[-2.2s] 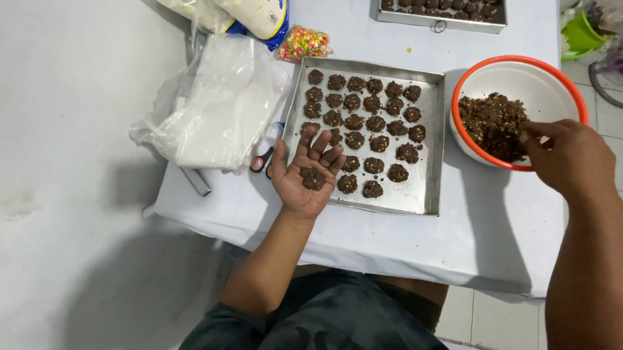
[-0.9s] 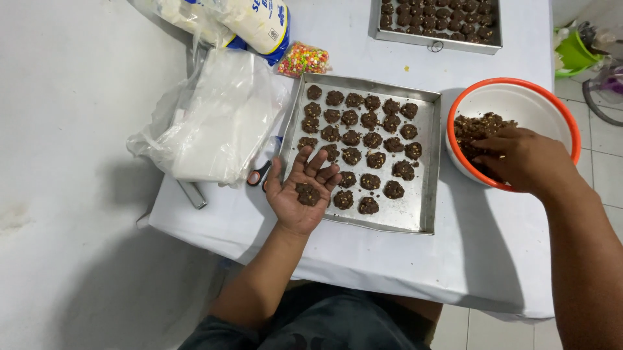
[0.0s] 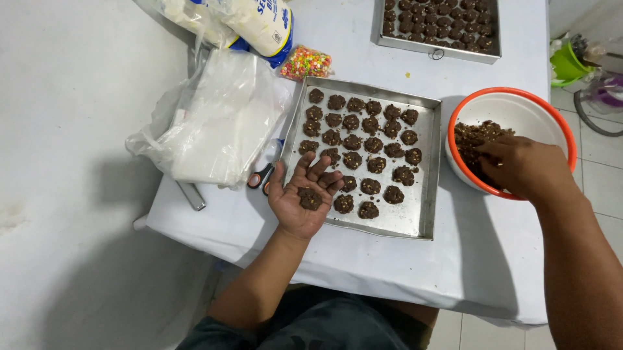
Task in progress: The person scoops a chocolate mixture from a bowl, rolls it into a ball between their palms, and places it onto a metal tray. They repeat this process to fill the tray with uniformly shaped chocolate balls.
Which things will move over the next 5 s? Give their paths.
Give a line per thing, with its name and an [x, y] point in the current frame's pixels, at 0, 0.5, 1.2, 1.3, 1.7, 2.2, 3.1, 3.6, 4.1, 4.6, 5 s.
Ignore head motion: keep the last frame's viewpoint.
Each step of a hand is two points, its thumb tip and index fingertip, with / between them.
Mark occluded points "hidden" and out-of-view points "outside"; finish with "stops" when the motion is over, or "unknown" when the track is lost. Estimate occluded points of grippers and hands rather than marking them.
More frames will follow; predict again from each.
chocolate nut dough ball: [310, 199] [311, 201] [315, 201] [315, 201] [314, 200] [325, 199] [353, 200] [349, 201] [345, 198] [337, 192] [335, 196]
left hand: [279, 163]/[312, 156] [281, 165]/[316, 159] [287, 166]/[322, 159] [287, 165]/[322, 159] [288, 163]/[321, 157] [299, 161]/[331, 157] [329, 157]/[367, 150] [318, 161]/[356, 150] [307, 160]/[347, 146] [292, 155]/[333, 136] [292, 159]/[336, 141]
right hand: [488, 158]/[490, 160] [485, 164]/[476, 155] [478, 160]/[475, 154] [484, 160]/[475, 155] [492, 156]/[489, 148] [514, 136]/[517, 128] [364, 203]/[357, 194] [351, 208]/[347, 185] [341, 220]/[345, 189] [351, 237]/[378, 189] [331, 240]/[339, 195]

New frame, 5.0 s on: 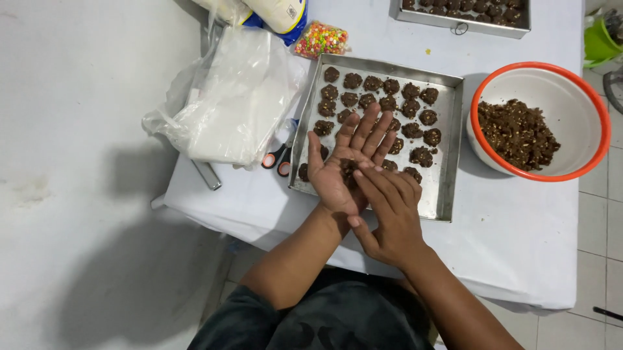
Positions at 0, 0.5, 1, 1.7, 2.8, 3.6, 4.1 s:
chocolate nut dough ball: [351, 173] [347, 175] [351, 178] [355, 176] [355, 183] [356, 190] [356, 189]
left hand: [308, 136]/[354, 117] [301, 136]/[349, 118] [308, 140]/[356, 123] [310, 139]/[360, 122] [313, 143]/[361, 129] [317, 147]/[367, 138] [317, 147]/[367, 138]
right hand: [347, 218]/[356, 172] [374, 192]/[371, 170] [371, 189]/[370, 179] [377, 187]/[374, 175] [375, 185]/[371, 180] [364, 190]/[357, 180] [365, 190]/[361, 175]

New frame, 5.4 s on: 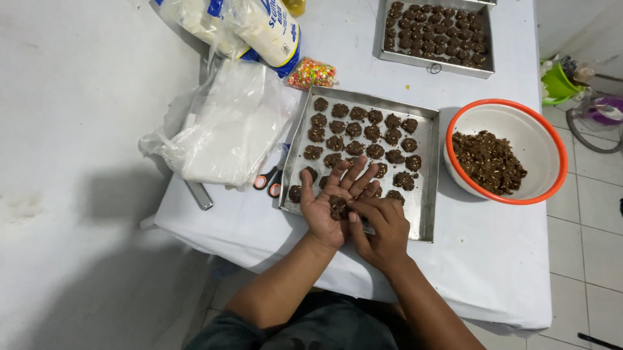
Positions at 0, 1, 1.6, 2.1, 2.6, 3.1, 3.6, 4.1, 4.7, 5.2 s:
right hand: [352, 213]/[349, 204] [345, 217]/[343, 208] [344, 225]/[341, 211] [340, 231]/[336, 210] [341, 226]/[338, 204] [352, 220]/[357, 197] [353, 222]/[358, 197] [351, 219]/[351, 200] [330, 219]/[327, 204] [329, 234]/[330, 199]

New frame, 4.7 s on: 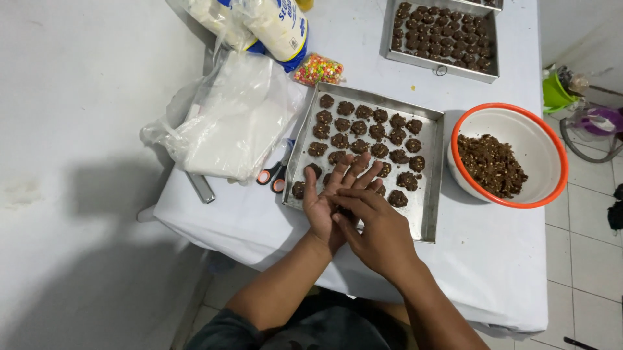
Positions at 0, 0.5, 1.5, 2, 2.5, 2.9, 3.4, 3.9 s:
chocolate nut dough ball: [344, 210] [341, 210] [342, 211] [353, 220] [356, 221] [356, 218] [367, 195] [370, 194]
left hand: [305, 171]/[351, 158] [300, 172]/[349, 153] [308, 172]/[358, 160] [336, 173]/[380, 172] [338, 173]/[384, 175] [333, 167]/[381, 168] [329, 145]/[384, 126] [334, 145]/[384, 132]
right hand: [336, 216]/[333, 201] [335, 231]/[337, 196] [339, 223]/[337, 206] [364, 236]/[346, 210] [367, 234]/[352, 221] [370, 227]/[357, 210] [395, 195]/[387, 178] [368, 203]/[371, 185]

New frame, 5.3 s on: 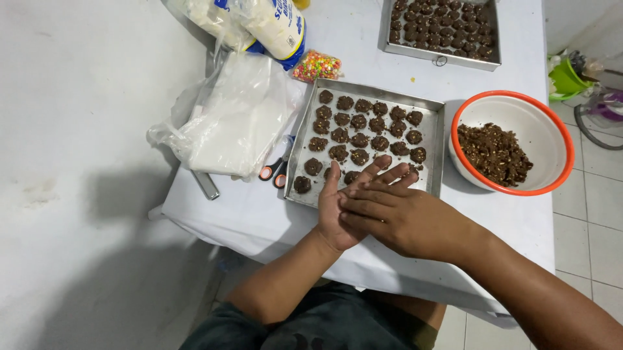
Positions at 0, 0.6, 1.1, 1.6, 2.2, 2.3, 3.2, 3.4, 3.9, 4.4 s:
chocolate nut dough ball: hidden hidden hidden [344, 183] [352, 187] [351, 186] [369, 193] [376, 191] [402, 179] [399, 185]
left hand: [330, 155]/[387, 150] [329, 158]/[382, 151] [314, 152]/[361, 136] [304, 147]/[351, 127] [316, 147]/[372, 139] [317, 148]/[371, 141] [341, 146]/[387, 153] [350, 145]/[386, 154] [370, 136]/[410, 143] [365, 137]/[411, 147]
right hand: [365, 220]/[350, 217] [368, 216]/[347, 207] [347, 237]/[339, 198] [351, 236]/[345, 194] [356, 198]/[358, 178] [358, 199]/[358, 181] [376, 197]/[367, 190] [385, 193]/[376, 184] [409, 184]/[403, 175] [396, 191]/[399, 178]

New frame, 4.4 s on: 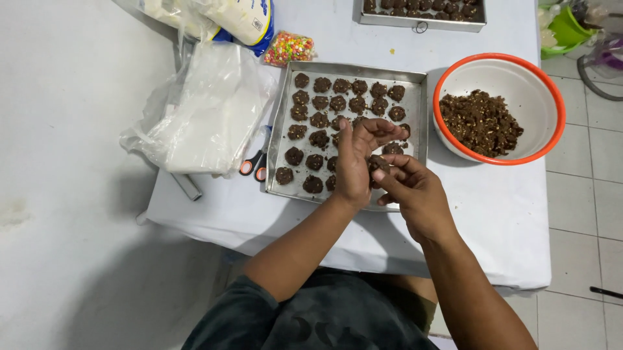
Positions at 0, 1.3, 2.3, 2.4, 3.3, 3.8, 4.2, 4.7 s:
chocolate nut dough ball: [379, 168] [386, 150] [374, 152] [378, 152] [384, 157] [384, 160] [380, 163] [383, 167]
left hand: [338, 122]/[387, 127] [379, 160]/[373, 151] [367, 158]/[364, 149] [367, 160]/[362, 139] [386, 170]/[383, 138] [371, 168]/[371, 155] [365, 164]/[367, 157] [369, 174]/[374, 157]
right hand: [376, 175]/[380, 161] [388, 155]/[389, 142] [380, 153]/[379, 145] [385, 152]/[382, 145] [400, 156]/[387, 160] [399, 160]/[392, 156] [390, 160]/[387, 152] [393, 166]/[388, 158]

